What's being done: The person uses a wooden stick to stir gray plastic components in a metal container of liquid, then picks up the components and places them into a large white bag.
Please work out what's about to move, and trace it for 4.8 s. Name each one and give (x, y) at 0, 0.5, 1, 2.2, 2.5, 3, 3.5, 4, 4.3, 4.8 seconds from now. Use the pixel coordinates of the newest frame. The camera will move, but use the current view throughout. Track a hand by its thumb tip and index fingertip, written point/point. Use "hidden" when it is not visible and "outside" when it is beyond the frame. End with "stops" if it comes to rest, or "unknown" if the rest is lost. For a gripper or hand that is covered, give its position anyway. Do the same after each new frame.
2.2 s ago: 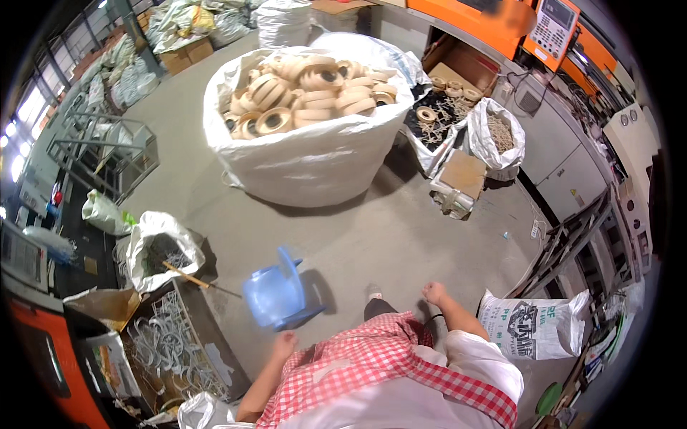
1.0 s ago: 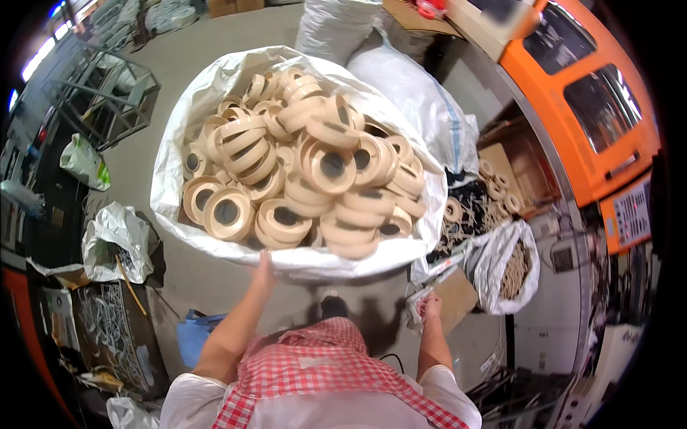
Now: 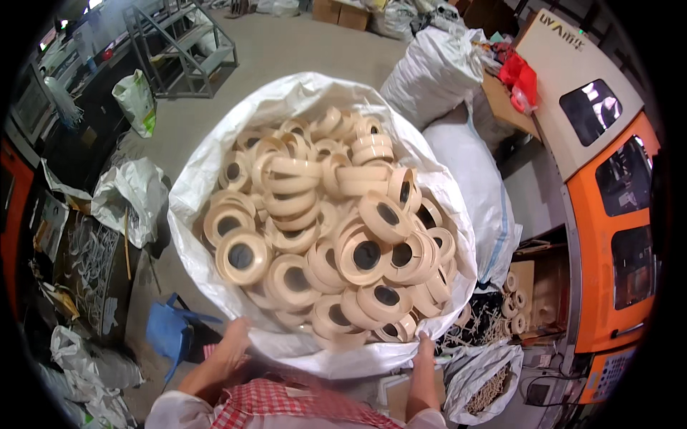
large white bulk bag of beige rings: (322, 225) (330, 195) (320, 208) (324, 220) (336, 216) (336, 216) (336, 216) (336, 216) (332, 217) (341, 221)
left hand: (254, 318)/(256, 311) (204, 271)/(207, 260) (199, 272)/(204, 268) (204, 305)/(204, 298) (207, 314)/(202, 319) (152, 276)/(152, 278) (137, 217)/(139, 219) (150, 142)/(153, 142) (149, 122)/(150, 121) (212, 79)/(215, 80)
right hand: (423, 332)/(427, 328) (430, 287)/(433, 271) (453, 309)/(433, 299) (422, 307)/(436, 299) (289, 254)/(303, 240) (242, 263)/(252, 247) (225, 262)/(234, 258) (222, 123)/(234, 118) (233, 100)/(252, 105) (255, 113)/(257, 117)

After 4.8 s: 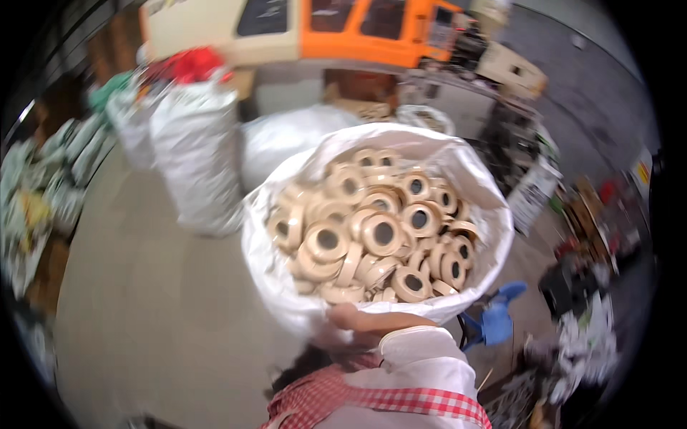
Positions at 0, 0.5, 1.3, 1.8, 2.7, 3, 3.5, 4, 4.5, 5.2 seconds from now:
large white bulk bag of beige rings: (376, 231) (379, 238) (378, 236) (375, 227) (373, 223) (361, 204) (368, 228) (372, 237) (368, 232) (389, 245)
left hand: outside (198, 303)/(198, 301) (252, 216)/(249, 217) (271, 206)/(271, 211) (277, 184)/(278, 192) (282, 151)/(288, 156) (285, 159)/(281, 159) (295, 155)/(296, 155) (292, 149)/(292, 147) (310, 250)/(313, 246)
right hand: (334, 318)/(334, 317) (345, 350)/(341, 346) (326, 367)/(338, 374) (287, 307)/(289, 309) (292, 302)/(295, 305) (279, 277)/(281, 282) (335, 331)/(327, 345) (334, 329)/(333, 339) (328, 342)/(328, 356) (377, 341)/(379, 344)

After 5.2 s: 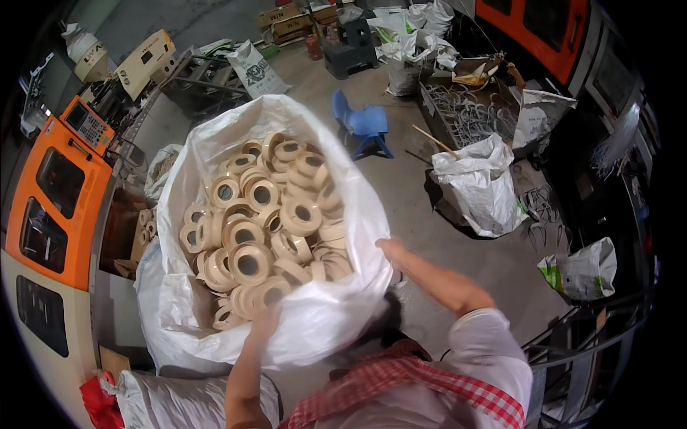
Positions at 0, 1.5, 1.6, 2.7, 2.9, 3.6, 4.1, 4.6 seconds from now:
large white bulk bag of beige rings: (274, 231) (293, 188) (293, 185) (280, 122) (280, 122) hidden hidden hidden
left hand: (281, 314)/(277, 311) (360, 179)/(357, 188) (358, 180)/(357, 189) (337, 134)/(335, 140) (350, 109)/(348, 114) (370, 67)/(370, 72) (373, 68)/(372, 71) (389, 84)/(390, 84)
right hand: (374, 241)/(377, 238) (455, 190)/(455, 190) (454, 192)/(454, 191) (406, 104)/(408, 110) (411, 105)/(414, 113) (398, 84)/(401, 89) (392, 94)/(392, 99) (369, 124)/(373, 127)

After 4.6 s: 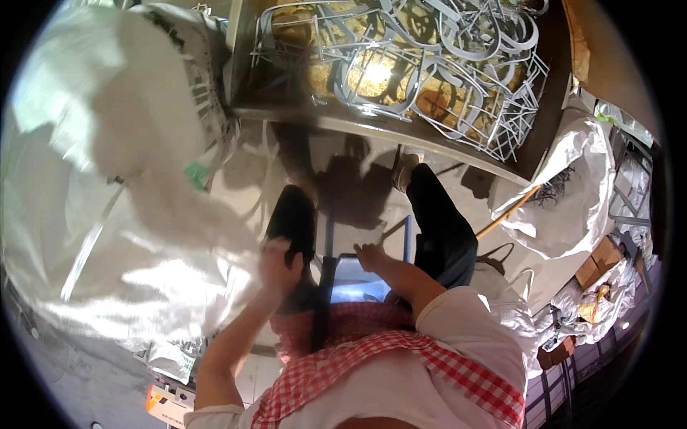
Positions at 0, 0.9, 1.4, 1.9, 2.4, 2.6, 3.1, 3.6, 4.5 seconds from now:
white woven sack: (118, 182) (118, 182) (129, 157) (129, 197) (114, 157) (121, 221) (138, 190) stops
bunch of curved gray plastic handles: hidden hidden hidden hidden hidden hidden (395, 104) (376, 91) (390, 86)
left hand: (298, 255)/(289, 243) (311, 205)/(305, 196) (116, 255)/(78, 243) (133, 283)/(93, 261) unknown
right hand: (364, 267)/(359, 248) (330, 215)/(336, 210) (207, 132)/(210, 49) (299, 205)/(299, 125) (449, 163)/(452, 146) (447, 155)/(451, 142) (452, 134)/(454, 125) (389, 115)/(384, 98) (435, 99)/(415, 76)

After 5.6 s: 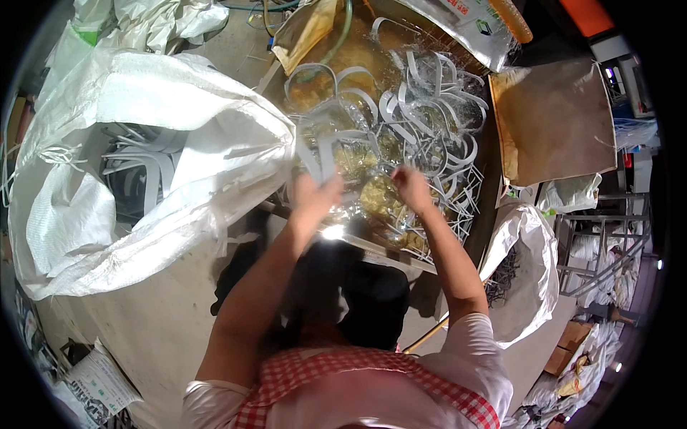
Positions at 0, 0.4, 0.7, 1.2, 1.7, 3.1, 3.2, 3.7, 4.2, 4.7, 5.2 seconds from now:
bunch of curved gray plastic handles: (325, 153) (320, 131) (370, 155) (340, 157) (334, 145) (315, 128) (313, 128) (356, 153) (361, 160) (380, 208) (387, 210)
left hand: (340, 179)/(338, 170) (348, 178)/(344, 167) (372, 201)/(373, 183) (349, 187)/(353, 164) (360, 182)/(355, 158) (320, 193)/(329, 172) (327, 182)/(330, 160) (358, 195)/(362, 178) (364, 192)/(371, 170) (392, 258)/(413, 217) (377, 213)/(389, 178)
right hand: (393, 188)/(392, 179) (373, 228)/(372, 217) (411, 206)/(405, 193) (442, 155)/(437, 144) (414, 195)/(408, 191) (496, 179)/(501, 188) (502, 173)/(512, 177) (383, 205)/(383, 200) (385, 220)/(373, 204) (379, 178)/(368, 144) (394, 162)/(390, 151)

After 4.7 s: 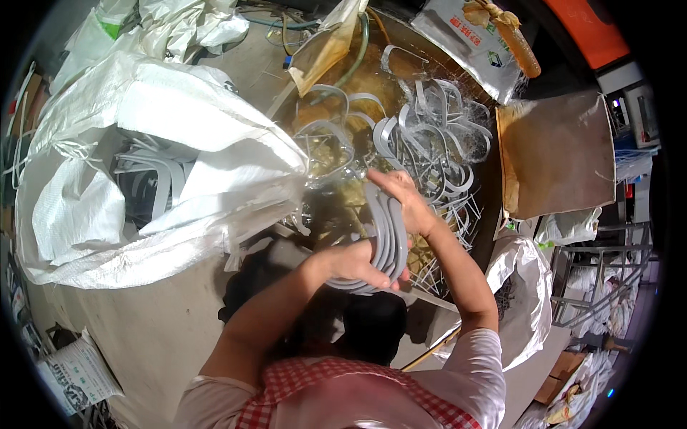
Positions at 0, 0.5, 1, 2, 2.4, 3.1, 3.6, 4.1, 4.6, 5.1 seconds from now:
white woven sack: (152, 177) (152, 177) (152, 177) (152, 177) (152, 177) (152, 177) (112, 189) (107, 185) (126, 188) (126, 188)
bunch of curved gray plastic handles: (381, 238) (390, 238) (396, 166) (368, 153) (432, 211) (146, 37) (117, 176) (145, 173) (138, 180) (138, 180)
curved gray plastic handle: hidden hidden hidden hidden hidden hidden hidden hidden (367, 276) (355, 211)
left hand: (389, 285)/(411, 247) (378, 242)/(392, 208) (376, 205)/(335, 151) (342, 170)/(319, 142) (383, 227)/(376, 178) (99, 265)/(36, 169) (59, 315)/(53, 309) (49, 323)/(39, 324) (251, 378)/(264, 359) (354, 257)/(356, 246)
right hand: (382, 207)/(374, 173) (398, 192)/(395, 181) (425, 163)/(427, 149) (402, 213)/(406, 202) (418, 210)/(419, 192) (235, 30)/(218, 25) (136, 136)/(130, 113) (169, 169)/(173, 161) (343, 116)/(349, 103) (381, 218)/(383, 210)

